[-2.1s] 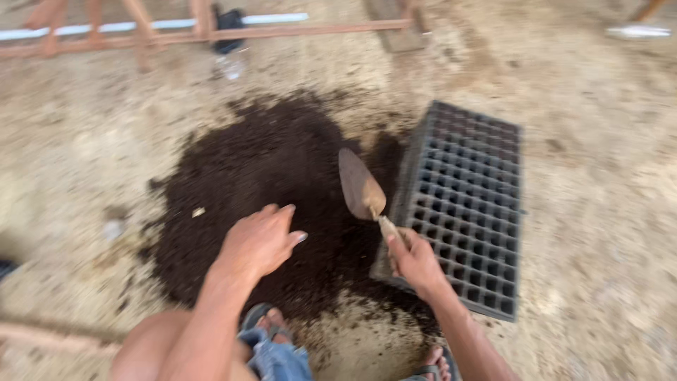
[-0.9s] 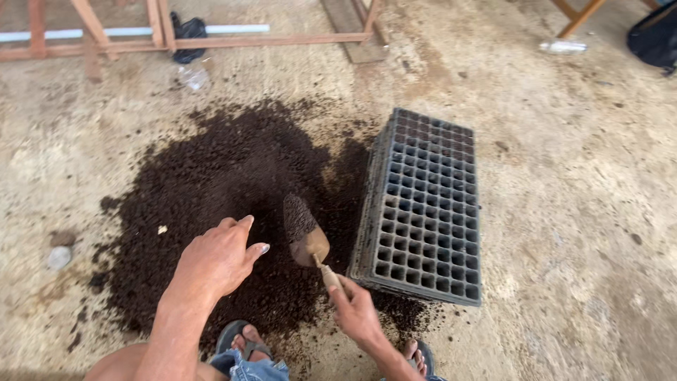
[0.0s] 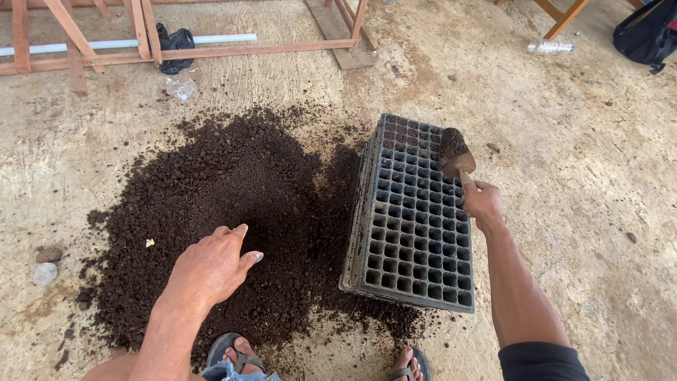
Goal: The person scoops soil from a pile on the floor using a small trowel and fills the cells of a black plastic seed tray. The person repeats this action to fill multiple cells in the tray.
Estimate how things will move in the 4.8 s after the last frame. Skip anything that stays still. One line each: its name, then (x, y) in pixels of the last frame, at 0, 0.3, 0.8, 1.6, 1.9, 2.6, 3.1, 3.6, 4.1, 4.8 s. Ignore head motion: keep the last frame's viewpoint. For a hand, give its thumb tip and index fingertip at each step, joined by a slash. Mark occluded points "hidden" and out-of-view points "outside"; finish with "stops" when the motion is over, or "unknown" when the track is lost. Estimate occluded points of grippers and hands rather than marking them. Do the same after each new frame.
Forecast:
small metal trowel with wooden handle: (460, 165) (460, 162) (462, 156) (458, 155) (453, 154) (452, 149) (456, 145) (452, 155) (453, 143) (447, 149)
right hand: (469, 182)/(470, 184) (466, 180)/(468, 179) (468, 174)/(471, 172) (467, 174)/(471, 172) (460, 172)/(464, 170) (462, 163)/(464, 162) (467, 161)/(469, 159) (468, 168)/(473, 175) (462, 151)/(471, 160) (465, 167)/(467, 162)

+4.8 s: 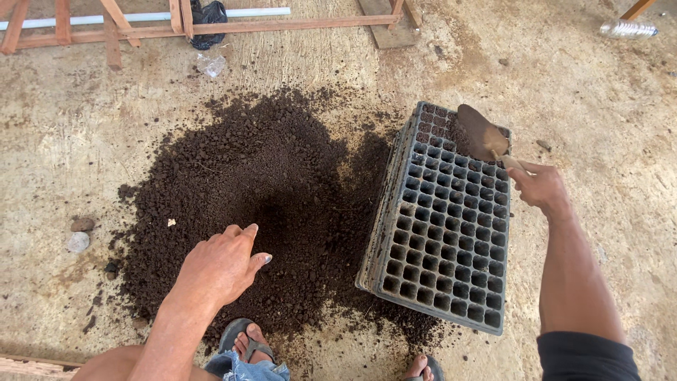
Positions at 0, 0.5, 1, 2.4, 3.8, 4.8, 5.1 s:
small metal trowel with wooden handle: (491, 146) (491, 151) (483, 152) (462, 142) (484, 184) (294, 302) (275, 247)
left hand: (264, 260)/(254, 228) (266, 260)/(256, 229) (266, 260)/(256, 230) (264, 261)/(254, 230) (260, 263)/(247, 229) (203, 279)/(193, 250) (197, 282)/(188, 253)
right hand: (510, 168)/(513, 163) (513, 173)/(517, 169) (504, 175)/(508, 169) (490, 168)/(491, 158) (488, 203)/(475, 214) (302, 337)/(312, 329) (278, 269)/(286, 266)

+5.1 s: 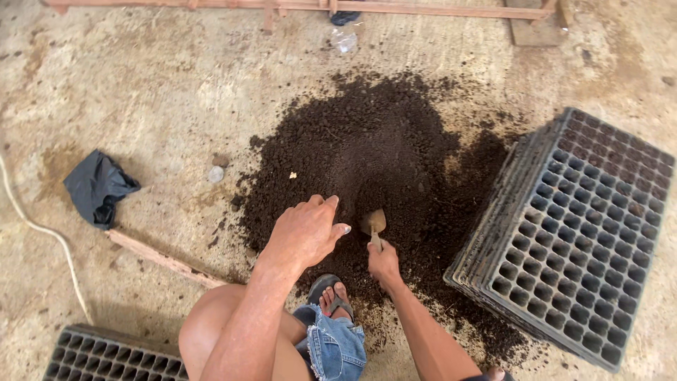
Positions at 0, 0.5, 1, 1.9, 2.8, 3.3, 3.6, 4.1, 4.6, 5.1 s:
small metal trowel with wooden handle: (373, 223) (420, 237) (577, 229) (614, 212) (605, 203) (591, 208) (580, 200) (397, 261) (389, 244) (506, 246)
left hand: (343, 228)/(334, 202) (384, 224)/(377, 192) (425, 226)/(418, 200) (422, 223)/(415, 198) (418, 221)/(410, 196) (419, 221)/(412, 196) (416, 220)/(409, 194) (386, 220)/(375, 195) (373, 222)/(365, 190) (404, 226)/(398, 193)
right hand: (373, 243)/(377, 243) (424, 272)/(419, 279) (582, 261)/(577, 258) (604, 228)/(614, 232) (618, 234)/(624, 228) (598, 232)/(600, 231) (581, 231)/(586, 230) (403, 282)/(395, 280) (391, 268)/(390, 263) (508, 301)/(513, 283)

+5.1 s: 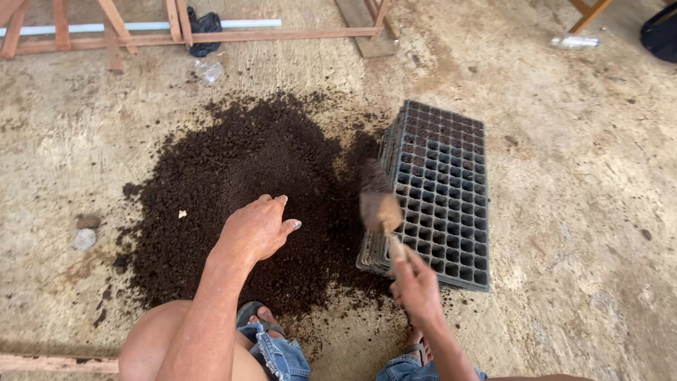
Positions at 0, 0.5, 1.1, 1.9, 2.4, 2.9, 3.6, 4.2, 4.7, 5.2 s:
small metal trowel with wooden handle: (385, 216) (440, 175) (443, 166) (444, 144) (441, 155) (445, 162) (331, 227) (299, 243) (317, 242) (454, 195)
left hand: (294, 225)/(283, 198) (296, 223)/(285, 202) (297, 223)/(286, 201) (286, 229)/(273, 211) (285, 231)/(272, 213) (285, 231)/(273, 210) (280, 230)/(270, 210) (255, 238)/(243, 217) (279, 231)/(269, 203) (304, 224)/(292, 203)
right hand: (397, 260)/(400, 244) (444, 193)/(450, 189) (435, 187)/(444, 183) (474, 164)/(472, 159) (473, 173)/(469, 169) (476, 182)/(472, 177) (353, 257)/(355, 253) (306, 261)/(308, 258) (334, 273)/(334, 264) (459, 227)/(460, 223)

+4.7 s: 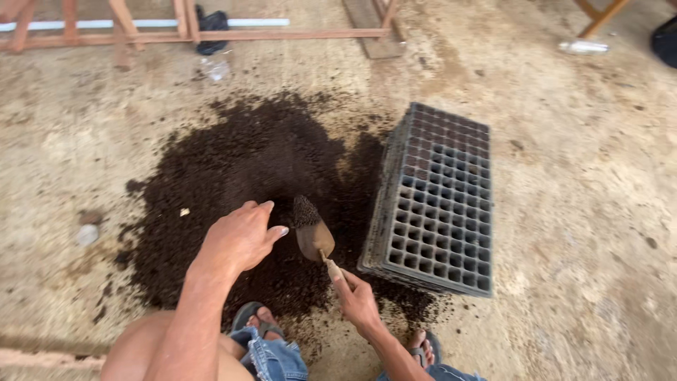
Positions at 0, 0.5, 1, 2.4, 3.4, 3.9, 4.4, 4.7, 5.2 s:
small metal trowel with wooden handle: (318, 244) (457, 200) (469, 176) (468, 163) (455, 181) (372, 201) (297, 280) (287, 244) (365, 230)
left hand: (279, 233)/(270, 204) (305, 227)/(294, 205) (303, 225)/(292, 203) (293, 234)/(280, 214) (293, 236)/(279, 213) (279, 238)/(267, 218) (253, 249)/(242, 228) (257, 245)/(245, 222) (300, 232)/(289, 206)
right hand: (334, 276)/(335, 267) (461, 232)/(463, 228) (456, 192)/(467, 195) (503, 181)/(502, 179) (492, 200)/(489, 195) (393, 235)/(393, 235) (304, 293)/(309, 307) (293, 267)/(296, 267) (388, 274)/(380, 263)

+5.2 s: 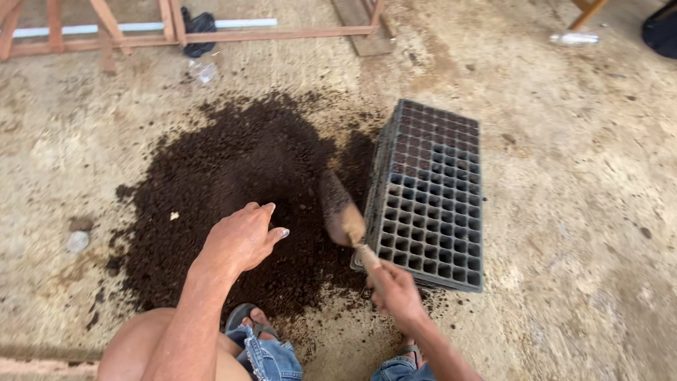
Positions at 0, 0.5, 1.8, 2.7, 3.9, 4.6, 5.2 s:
small metal trowel with wooden handle: (350, 228) (455, 189) (468, 159) (476, 167) (461, 186) (328, 256) (280, 236)
left hand: (282, 232)/(271, 206) (293, 229)/(283, 207) (278, 238)/(265, 215) (280, 241)/(268, 219) (278, 238)/(268, 217) (255, 239)/(240, 235) (238, 245)/(230, 225)
right hand: (374, 271)/(367, 259) (463, 214)/(459, 216) (497, 177)/(497, 176) (509, 187)/(507, 182) (489, 206)/(494, 202) (357, 286)/(359, 296) (283, 252)/(285, 263)

